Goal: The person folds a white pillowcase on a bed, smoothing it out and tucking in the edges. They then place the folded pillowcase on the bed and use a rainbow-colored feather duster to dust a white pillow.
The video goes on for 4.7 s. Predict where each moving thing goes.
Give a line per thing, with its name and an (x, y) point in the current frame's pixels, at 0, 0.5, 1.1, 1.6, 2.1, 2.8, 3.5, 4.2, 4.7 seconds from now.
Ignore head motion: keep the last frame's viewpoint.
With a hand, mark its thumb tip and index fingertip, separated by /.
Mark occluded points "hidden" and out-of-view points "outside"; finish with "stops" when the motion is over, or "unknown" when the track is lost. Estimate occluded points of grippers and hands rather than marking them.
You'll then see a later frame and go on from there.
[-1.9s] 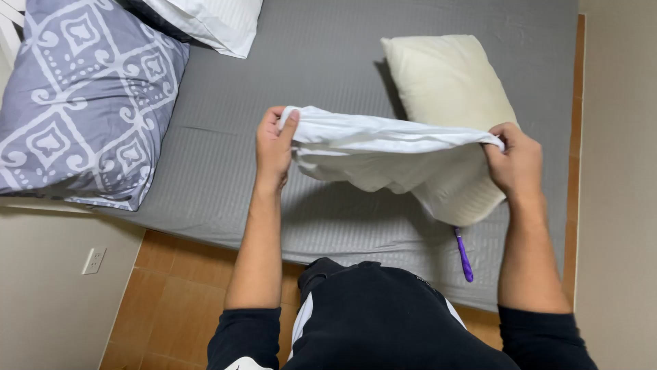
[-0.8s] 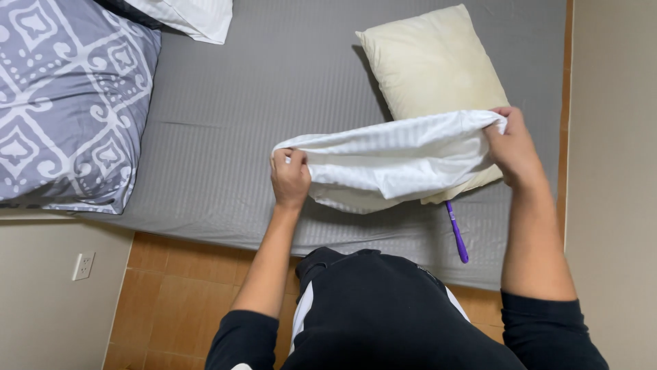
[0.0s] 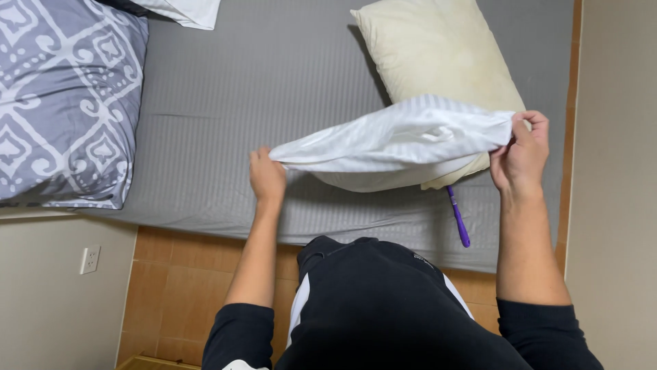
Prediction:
white pillowcase: (395, 144) (391, 152) (367, 154) (369, 161) (364, 63) (335, 165) (360, 5) (354, 111) (347, 168)
left hand: (279, 156)/(273, 153) (349, 148)/(327, 138) (314, 126)/(293, 115) (268, 173)/(272, 165) (194, 42)/(195, 28) (285, 215)/(273, 214) (209, 61)/(192, 21) (254, 113)/(247, 113) (328, 215)/(318, 190)
right hand: (517, 116)/(523, 114) (358, 195)/(379, 152) (386, 163)/(396, 139) (446, 150)/(448, 142) (497, 6)/outside (427, 204)/(422, 201) unknown

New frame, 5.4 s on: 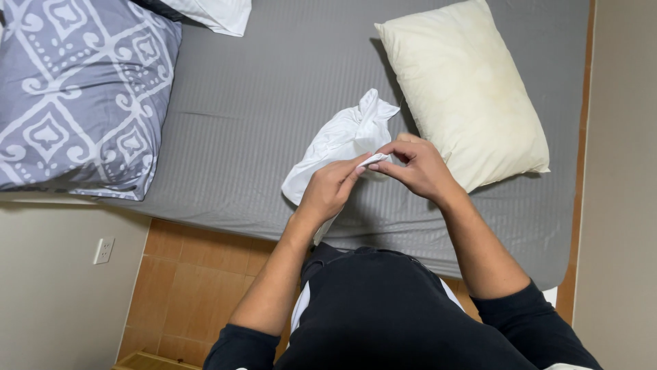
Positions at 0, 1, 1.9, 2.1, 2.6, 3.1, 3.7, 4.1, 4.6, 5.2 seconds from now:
white pillowcase: (344, 144) (319, 129) (240, 171) (261, 178) (290, 131) (329, 109) (320, 117) (320, 118) (328, 147) (341, 154)
left hand: (361, 171)/(369, 154) (300, 152)/(302, 154) (236, 181)/(242, 187) (172, 182)/(182, 185) (103, 109)/(121, 114) (115, 84)/(127, 87) (79, 92)/(90, 93) (72, 94)/(73, 89) (243, 98)/(239, 94) (339, 103)/(341, 97)
right hand: (374, 170)/(377, 160) (313, 148)/(318, 140) (269, 183)/(273, 185) (315, 172)/(318, 167) (465, 98)/(461, 89) (531, 83)/(524, 80) (530, 55)/(529, 50) (545, 75)/(535, 76) (426, 99)/(419, 95) (352, 102)/(344, 97)

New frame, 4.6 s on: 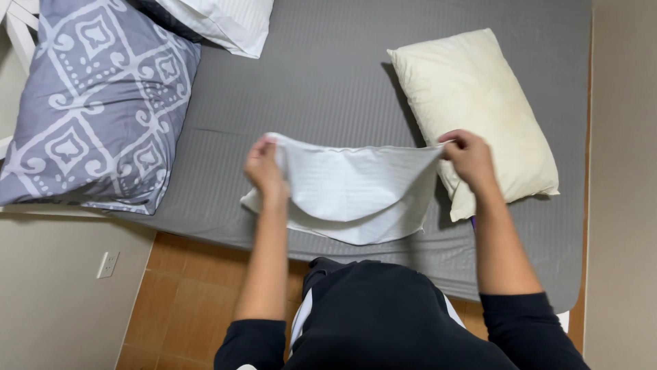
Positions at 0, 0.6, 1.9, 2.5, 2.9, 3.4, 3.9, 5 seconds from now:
white pillowcase: (349, 190) (364, 203) (344, 168) (319, 163) (298, 177) (325, 164) (329, 163) (319, 165)
left hand: (270, 142)/(266, 138) (364, 155)/(365, 148) (262, 148)/(261, 147) (229, 122)/(228, 117) (194, 122)/(193, 118) (226, 134)/(229, 129) (236, 124)/(241, 120) (214, 108)/(218, 107)
right hand: (448, 147)/(441, 142) (377, 154)/(369, 149) (416, 154)/(420, 139) (426, 190)/(422, 181) (399, 184)/(400, 178) (425, 139)/(428, 131) (429, 198)/(425, 186) (400, 167)/(419, 160)

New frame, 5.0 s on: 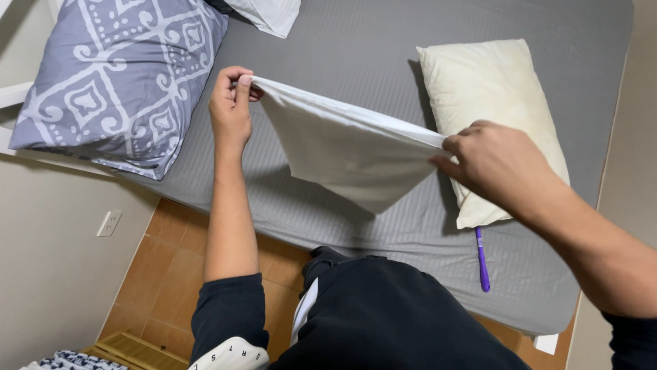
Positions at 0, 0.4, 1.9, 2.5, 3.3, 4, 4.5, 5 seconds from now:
white pillowcase: (347, 149) (353, 128) (378, 146) (392, 58) (397, 169) (383, 159) (375, 212) (369, 193)
left hand: (244, 74)/(248, 74) (243, 71)/(247, 72) (290, 119)/(288, 114) (291, 2)/(291, 0) (327, 119)/(328, 117) (330, 206)/(330, 199) (325, 279)/(328, 269) (324, 226)/(326, 222)
right hand: (433, 162)/(453, 158) (463, 148)/(473, 140) (493, 141)/(491, 134) (513, 37)/(492, 18) (501, 136)/(497, 130) (456, 197)/(453, 196) (435, 282)/(429, 278) (419, 214)/(418, 217)

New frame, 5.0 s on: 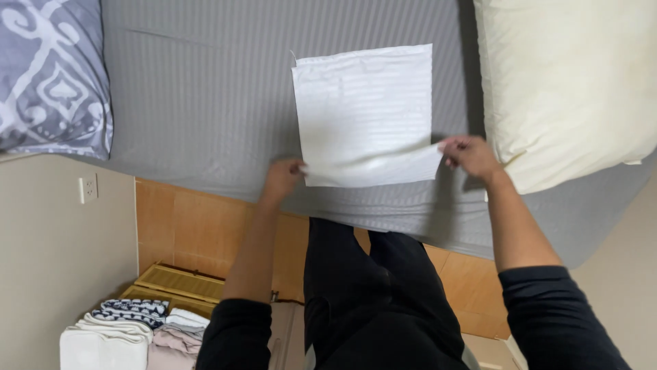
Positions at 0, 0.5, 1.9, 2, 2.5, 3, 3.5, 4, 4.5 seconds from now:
white pillowcase: (364, 118) (361, 100) (355, 99) (356, 100) (357, 99) (358, 99) (361, 92) (364, 114) (367, 161)
left hand: (304, 176)/(306, 168) (293, 69)/(290, 67) (296, 64)/(291, 63) (296, 67)/(293, 62) (325, 74)/(313, 63) (334, 52)/(323, 59) (288, 66)/(272, 72) (305, 154)/(306, 169) (306, 203)/(298, 204)
right hand: (442, 150)/(439, 151) (427, 46)/(427, 48) (414, 55)/(414, 50) (404, 56)/(409, 47) (386, 66)/(394, 58) (392, 55)/(397, 49) (415, 45)/(424, 24) (429, 145)/(428, 154) (429, 204)/(431, 208)

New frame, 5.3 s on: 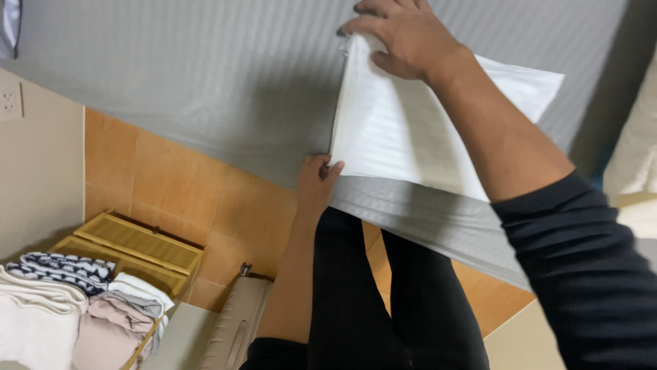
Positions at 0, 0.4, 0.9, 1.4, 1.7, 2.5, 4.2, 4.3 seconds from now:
white pillowcase: (421, 123) (438, 128) (446, 112) (451, 111) (451, 113) (454, 114) (422, 104) (427, 103)
left hand: (344, 164)/(332, 161) (354, 177)/(343, 163) (354, 179)/(342, 162) (356, 183)/(349, 160) (356, 182)/(348, 163) (359, 176)/(353, 180) (322, 152)/(317, 157) (351, 131)/(334, 114)
right hand: (378, 59)/(351, 32) (381, 67)/(369, 57) (365, 162)/(352, 149) (362, 172)/(346, 154) (359, 175)/(350, 160) (348, 169)/(346, 169) unknown

